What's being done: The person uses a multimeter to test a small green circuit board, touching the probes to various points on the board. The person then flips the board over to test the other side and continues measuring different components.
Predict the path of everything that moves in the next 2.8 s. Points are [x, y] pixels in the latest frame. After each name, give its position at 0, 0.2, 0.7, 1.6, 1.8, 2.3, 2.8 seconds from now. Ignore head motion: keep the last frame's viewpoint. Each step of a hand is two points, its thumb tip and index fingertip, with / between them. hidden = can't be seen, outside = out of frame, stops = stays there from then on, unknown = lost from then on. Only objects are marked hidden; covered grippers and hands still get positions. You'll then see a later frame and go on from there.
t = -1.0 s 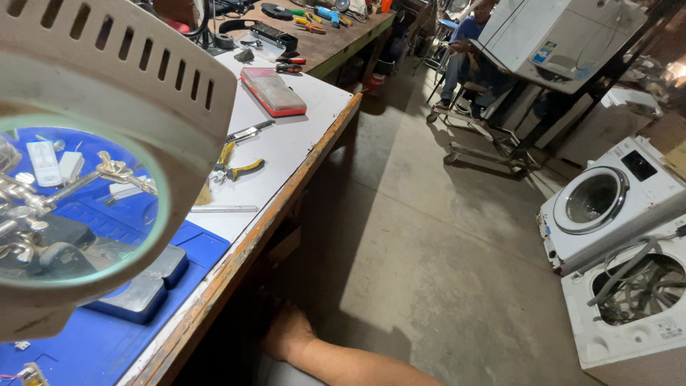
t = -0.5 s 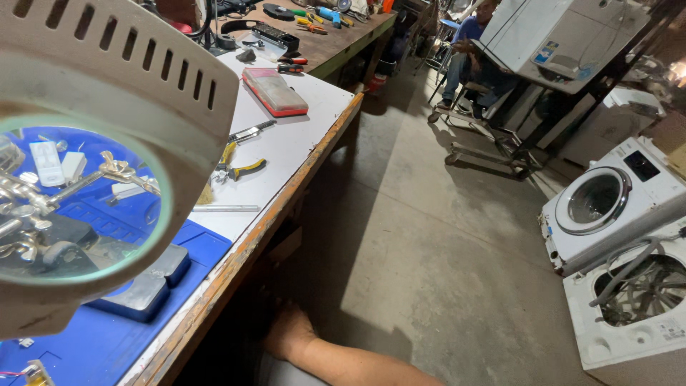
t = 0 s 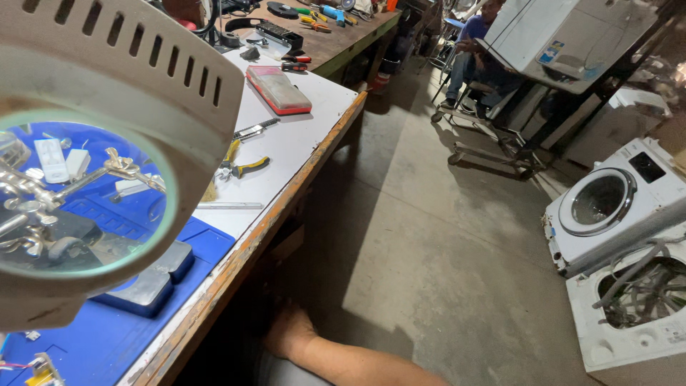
right hand: [255, 332]/[259, 302] [239, 352]/[259, 345] [226, 367]/[235, 341] [224, 374]/[232, 347] [227, 345]/[250, 338] [229, 335]/[238, 318] [238, 340]/[239, 316]

